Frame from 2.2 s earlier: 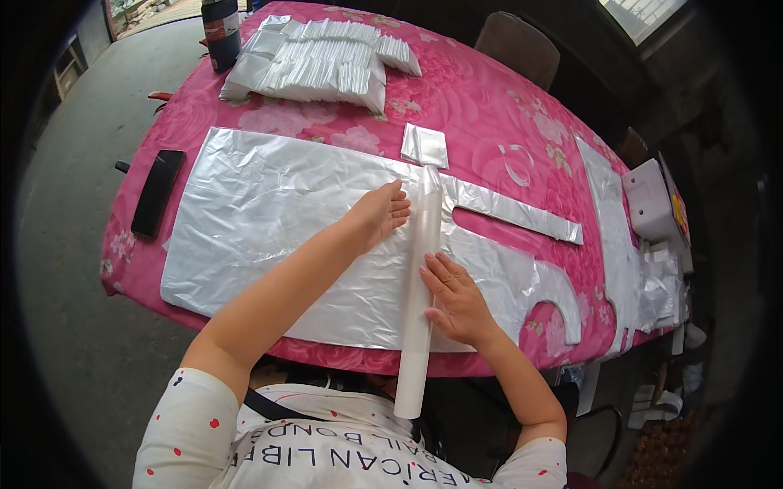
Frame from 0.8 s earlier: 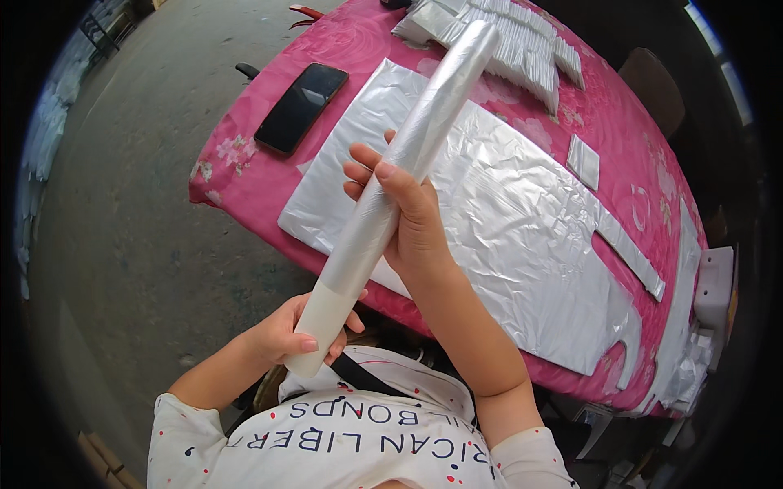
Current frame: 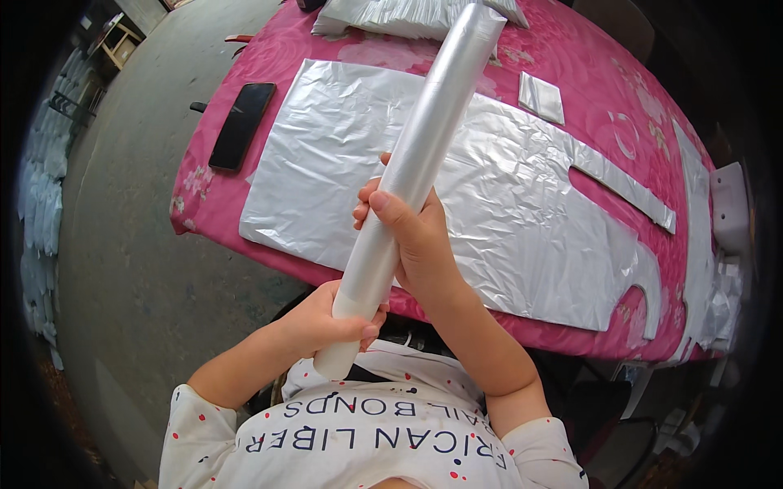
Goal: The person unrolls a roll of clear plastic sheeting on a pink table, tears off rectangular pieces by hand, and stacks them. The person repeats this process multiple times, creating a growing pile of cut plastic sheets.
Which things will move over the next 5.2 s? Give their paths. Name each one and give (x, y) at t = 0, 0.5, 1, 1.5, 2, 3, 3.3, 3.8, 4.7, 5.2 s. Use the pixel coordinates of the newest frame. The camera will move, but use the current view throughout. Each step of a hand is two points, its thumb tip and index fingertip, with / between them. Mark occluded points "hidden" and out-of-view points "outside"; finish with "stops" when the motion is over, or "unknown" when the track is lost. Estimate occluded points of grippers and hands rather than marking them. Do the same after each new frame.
white plastic tube: (406, 189) (401, 239) (387, 278) (384, 280) (381, 333) (443, 242) (469, 231) (489, 256) (477, 135) (477, 135)
clear plastic apron sheet: (418, 156) (428, 204) (419, 248) (418, 249) (505, 215) (461, 203) (460, 207) (457, 217) (452, 234) (454, 243)
left hand: (377, 331)/(384, 309) (374, 287)/(379, 297) (349, 335)/(363, 339) (344, 339)/(352, 332) (308, 360)/(308, 336) (429, 338)/(448, 280) (435, 339)/(454, 287) (410, 324)/(450, 302) (415, 320)/(447, 304) (420, 289)/(449, 253)
right hand: (377, 191)/(385, 159) (396, 216)/(408, 192) (509, 166)/(499, 165) (499, 174)/(497, 180) (589, 163)/(584, 166) (496, 191)/(499, 161) (486, 257)/(486, 218) (512, 283)/(508, 249) (490, 230)/(466, 201) (468, 279)/(461, 256)

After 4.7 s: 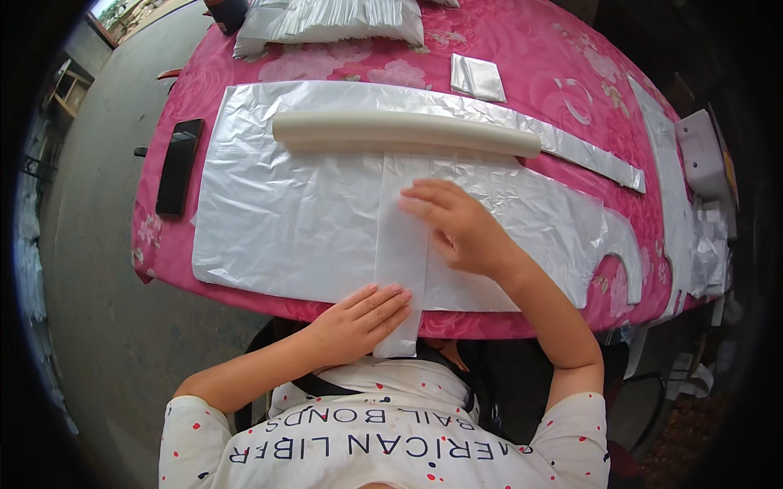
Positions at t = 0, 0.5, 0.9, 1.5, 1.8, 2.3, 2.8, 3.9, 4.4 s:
clear plastic apron sheet: (401, 238) (400, 249) (403, 206) (409, 204) (406, 203) (409, 247) (406, 234) (410, 233) (412, 233)
left hand: (379, 331)/(408, 310) (376, 301)/(397, 260) (379, 253)/(372, 200) (405, 276)/(401, 218) (386, 258)/(399, 209) (384, 288)/(410, 270) (389, 263)/(386, 228) (430, 275)/(410, 198) (422, 279)/(387, 196)
right hand: (437, 228)/(405, 204) (423, 283)/(410, 262) (418, 231)/(421, 245) (423, 243)/(436, 208) (425, 235)/(410, 198) (434, 267)/(421, 256) (432, 245)/(430, 246) (426, 244)/(435, 245) (457, 270)/(464, 263)

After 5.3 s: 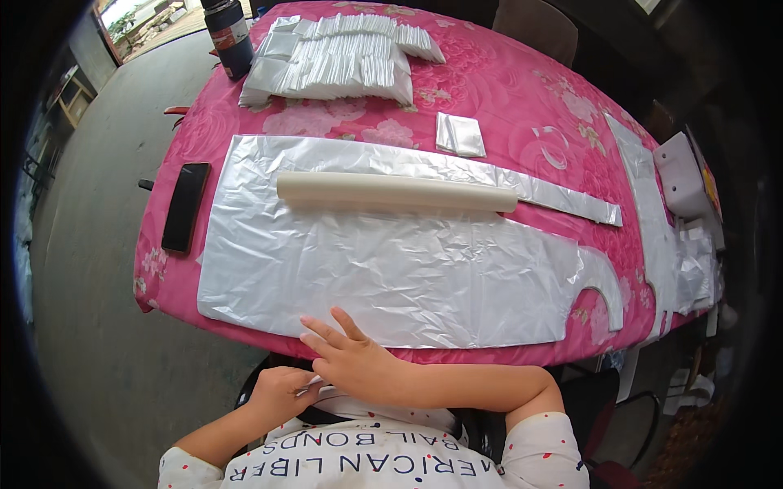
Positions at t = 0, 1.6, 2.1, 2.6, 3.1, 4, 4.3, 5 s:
white plastic tube: (399, 191) (448, 287) (474, 294) (492, 291) (483, 288) (483, 288) (483, 288) (473, 291)
clear plastic apron sheet: (313, 384) (448, 133) stops
clear plastic apron sheet: (385, 241) (385, 241) (443, 253) (470, 262) (433, 284) (502, 289) (461, 274) (424, 248)
left hand: (320, 388)/(317, 379) (446, 359)/(460, 310) (466, 364)/(479, 321) (493, 348)/(497, 305) (391, 322)/(392, 304) (418, 331)/(420, 323) (406, 320)/(409, 319) (275, 220)/(280, 198)
right hand: (332, 368)/(332, 368) (524, 286)/(534, 256) (599, 278)/(602, 271) (558, 302)/(567, 306) (415, 391)/(413, 334) (626, 295)/(626, 290) (527, 360)/(535, 352) (451, 393)/(452, 380)

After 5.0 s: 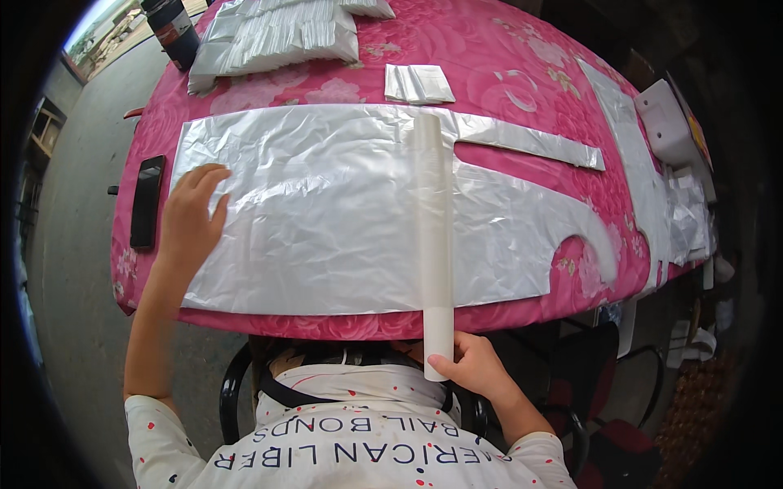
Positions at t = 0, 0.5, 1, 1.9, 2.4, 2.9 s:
clear plastic apron sheet: (391, 208) (403, 210) (429, 218) (474, 112) (340, 209) (373, 200)
left hand: (222, 196)/(224, 173) (423, 251)/(425, 207) (420, 255)/(417, 212) (424, 261)/(421, 214) (429, 256)/(429, 214) (389, 109)/(410, 128)
right hand: (430, 360)/(432, 346) (439, 363)/(439, 351) (444, 256)/(454, 260) (460, 37)/(437, 35) (197, 276)/(188, 241) (450, 252)/(448, 223)

